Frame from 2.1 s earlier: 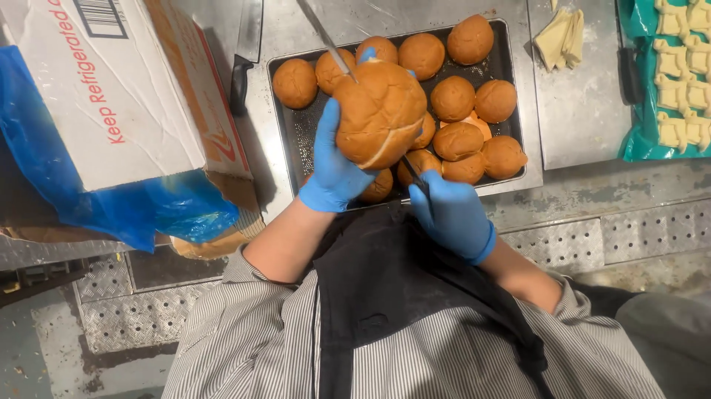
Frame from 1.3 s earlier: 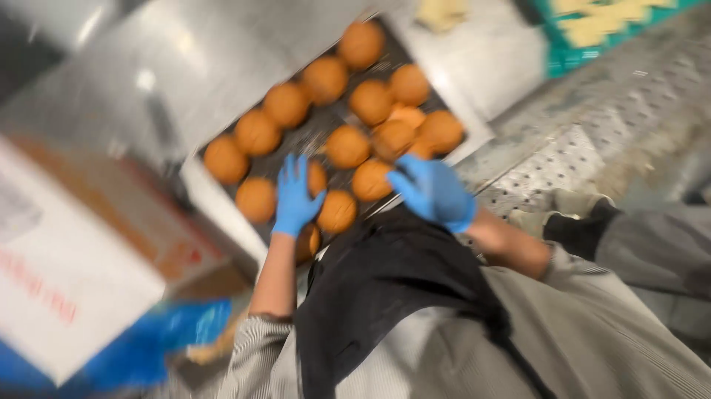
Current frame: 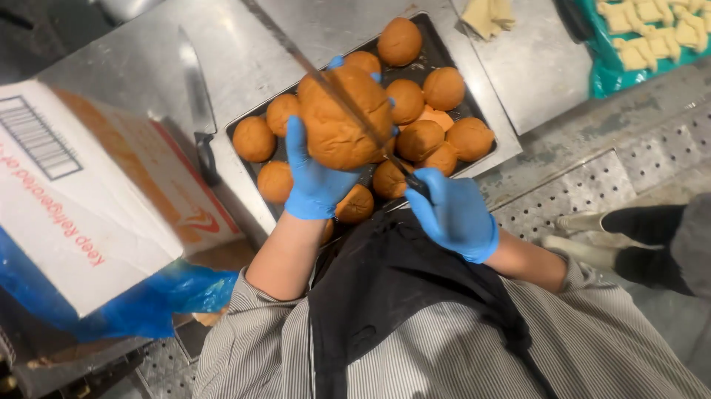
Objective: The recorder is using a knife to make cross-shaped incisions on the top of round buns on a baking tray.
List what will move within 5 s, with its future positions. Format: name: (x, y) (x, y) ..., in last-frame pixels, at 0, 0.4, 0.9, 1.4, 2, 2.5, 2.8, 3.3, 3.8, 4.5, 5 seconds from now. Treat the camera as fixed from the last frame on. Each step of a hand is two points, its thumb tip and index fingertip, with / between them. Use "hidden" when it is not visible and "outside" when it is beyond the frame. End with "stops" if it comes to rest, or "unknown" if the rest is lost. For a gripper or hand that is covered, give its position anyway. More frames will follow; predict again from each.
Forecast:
long serrated bread knife: (331, 91) (336, 105) (332, 109) (355, 108) (318, 121) (309, 142) (341, 111) (322, 116) (327, 116) (471, 78) (434, 71)
round brown bun: (345, 117) (346, 124) (353, 138) (318, 129) (331, 136) (314, 138) (313, 124) (314, 115) (323, 109) (295, 150) (295, 150)
round brown bun: (367, 140) (367, 140) (367, 140) (367, 140) (367, 140) (367, 140) (367, 140) (367, 140) (367, 140) (368, 140) (379, 125)
left hand: (286, 118)/(339, 70) (305, 130)/(350, 94) (299, 141)/(342, 96) (262, 142)/(302, 91) (272, 139)/(327, 103) (249, 137)/(309, 101) (249, 135)/(296, 80) (266, 127)/(317, 90) (282, 129)/(311, 97) (362, 156)/(364, 118) (384, 157)/(370, 99)
right hand: (406, 196)/(415, 179) (395, 190)/(406, 180) (408, 206)/(412, 198) (417, 199)/(420, 189) (402, 210)/(408, 199) (409, 207)/(417, 196) (401, 204)/(402, 192) (390, 203)/(398, 195) (385, 188)/(394, 184) (460, 146)/(468, 151) (415, 131)/(419, 128)

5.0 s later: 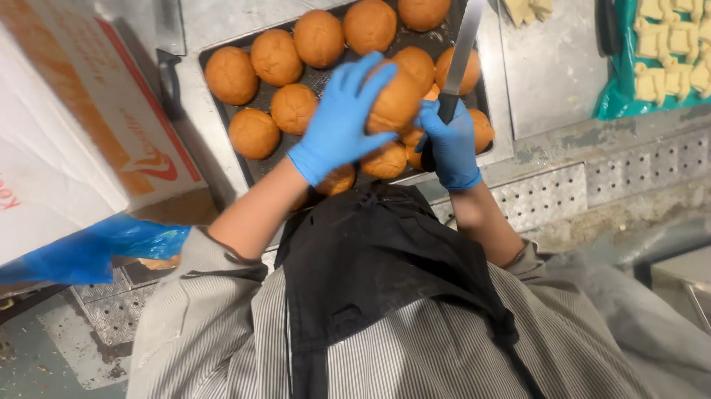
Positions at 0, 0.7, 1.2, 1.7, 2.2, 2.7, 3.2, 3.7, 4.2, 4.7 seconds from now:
long serrated bread knife: (463, 50) (355, 95) (347, 90) (333, 97) (355, 84) (344, 77) (304, 107) (335, 90) (329, 74) (372, 74)
round brown bun: (390, 98) (308, 139) (316, 144) (317, 143) (316, 110) (330, 132) (274, 131) (284, 108) (333, 125) (338, 55)
left hand: (387, 135)/(388, 66) (283, 122)/(344, 58) (300, 124)/(349, 65) (277, 115)/(335, 70) (279, 92)/(339, 58) (302, 116)/(344, 67) (221, 115)/(306, 77) (248, 101)/(312, 60) (300, 125)/(345, 84) (327, 57)/(304, 29)
right hand: (425, 113)/(430, 111) (397, 186)/(406, 178) (395, 195)/(404, 187) (399, 198)/(406, 198) (398, 187)/(411, 180) (382, 172)/(397, 175) (404, 191)/(413, 182) (384, 194)/(388, 180) (374, 174)/(385, 172) (412, 162)/(420, 158)

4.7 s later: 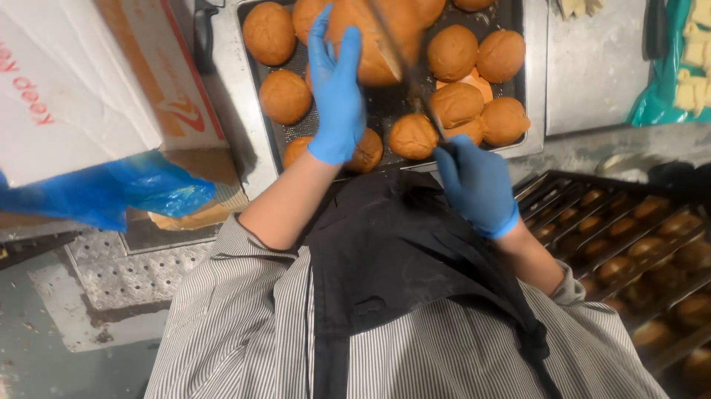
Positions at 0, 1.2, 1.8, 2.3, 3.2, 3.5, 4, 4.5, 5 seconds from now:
long serrated bread knife: (402, 61) (548, 12) (453, 18) (457, 69) (445, 20) (408, 24) outside (435, 25) (400, 34)
round brown bun: (374, 35) hidden (318, 74) stops
round brown bun: (452, 53) (406, 42) (401, 83) (397, 74) (433, 31) (410, 15) (411, 42) (394, 32) (385, 23)
round brown bun: (457, 105) (491, 47) (468, 22) stops
left hand: (357, 40)/(336, 10) (403, 84)/(379, 25) (328, 51)/(387, 35) (338, 48)/(386, 29) (387, 25)/(437, 11) (351, 13)/outside (363, 42)/(417, 17) (327, 3)/outside (326, 10)/outside
right hand: (435, 154)/(444, 150) (511, 47)/(522, 55) (424, 72)/(431, 72) (461, 120)/(448, 109) (464, 150)/(470, 144) (448, 153)/(460, 147) (424, 144)/(435, 143) (459, 150)/(461, 148) (439, 152)/(453, 147)

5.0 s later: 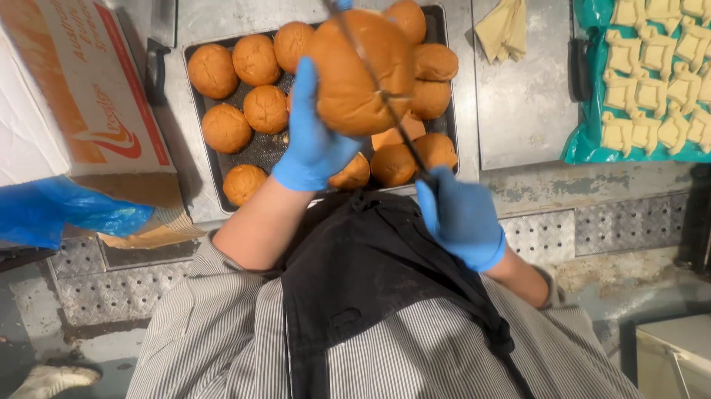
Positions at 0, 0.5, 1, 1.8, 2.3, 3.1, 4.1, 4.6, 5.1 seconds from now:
long serrated bread knife: (375, 80) (367, 77) (388, 78) (384, 76) (476, 42) (493, 36) (518, 76) (361, 93) (351, 98)
round brown bun: (360, 73) (367, 81) (369, 77) (388, 80) (352, 82) (346, 100) stops
round brown bun: (434, 62) (434, 62) (434, 62) (434, 62) (434, 62) (453, 37) (484, 85) stops
round brown bun: (431, 98) (431, 98) (431, 98) (431, 98) (431, 98) (440, 68) (441, 97) (332, 105) (336, 102)
left hand: (304, 63)/(365, 45) (283, 69)/(372, 58) (307, 72)/(364, 41) (334, 77)/(381, 58) (368, 89)/(350, 50) (442, 108)/(431, 55) (420, 151)/(398, 65) (287, 101)/(351, 73) (303, 107)/(350, 83)
right hand: (418, 186)/(430, 182) (411, 183)/(422, 176) (416, 183)/(420, 174) (407, 171)/(419, 171) (466, 59)/(471, 67) (469, 45)/(474, 53) (447, 132)/(460, 136) (399, 178)/(408, 163) (398, 191)/(410, 190)

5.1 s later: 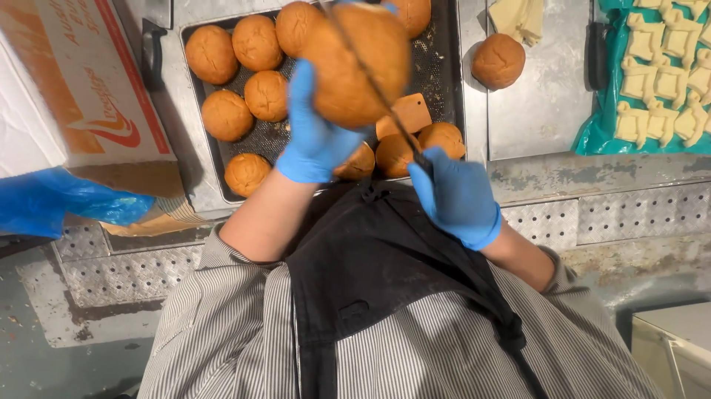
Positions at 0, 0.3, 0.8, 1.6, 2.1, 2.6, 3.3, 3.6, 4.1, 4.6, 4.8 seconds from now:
long serrated bread knife: (364, 69) (377, 70) (346, 68) (371, 70) (363, 68) (405, 65) (394, 54) (399, 24) (420, 54) (443, 66) (514, 70)
round brown bun: (355, 65) (380, 86) (366, 102) (372, 100) (375, 100) (387, 89) (434, 59) (456, 66) (347, 51) (424, 57) (472, 41)
left hand: (315, 77)/(362, 53) (336, 92)/(381, 55) (282, 84)/(368, 52) (318, 79)/(383, 45) (299, 79)/(374, 45) (327, 60)/(389, 35) (341, 44)/(402, 31) (373, 52)/(424, 27) (309, 54)/(316, 50) (387, 79)/(382, 59) (439, 57)/(434, 45)
right hand: (411, 167)/(424, 166) (407, 166)/(422, 164) (420, 183)/(430, 184) (419, 182)/(431, 177) (417, 176)/(431, 173) (432, 182)/(437, 180) (434, 180)/(445, 182) (429, 163)/(442, 162) (417, 92)/(423, 90) (432, 92)/(442, 96) (489, 101)/(486, 108)

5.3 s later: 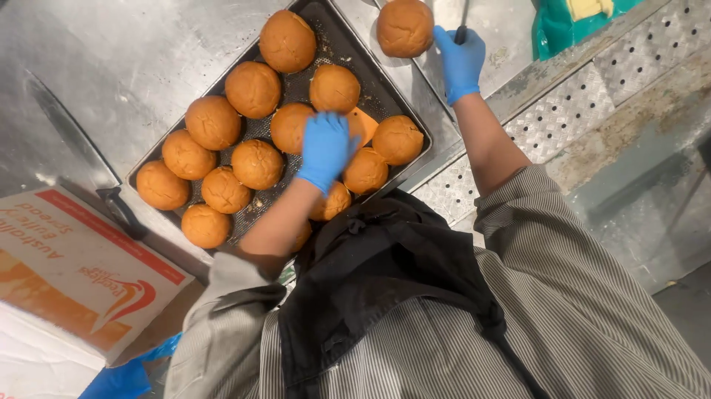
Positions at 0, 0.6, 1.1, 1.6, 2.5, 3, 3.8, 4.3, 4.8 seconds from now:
long serrated bread knife: (464, 13) outside (437, 37) (322, 103) (311, 0) (317, 96) (143, 152) (159, 140) (166, 161)
round brown bun: (404, 28) (400, 26) (396, 45) (300, 101) (275, 115) (292, 165) (153, 190) (187, 208) (154, 226)
orange plastic dough scraper: (360, 126) (359, 119) (268, 170) (289, 132) (383, 94) stops
left hand: (356, 137)/(337, 122) (354, 128)/(340, 120) (267, 173)/(264, 160) (288, 133)/(283, 125) (306, 127)/(240, 91) (230, 149)/(265, 108) (111, 217)/(151, 127) (146, 226)/(183, 141) (87, 257)/(125, 156)
right hand: (436, 30)/(442, 39) (409, 18)/(429, 21) (410, 49)/(427, 44) (303, 121)/(312, 119) (329, 91)/(339, 91) (309, 153)/(329, 139) (301, 234)/(295, 221) (299, 229)/(306, 220) (310, 236)/(316, 234)

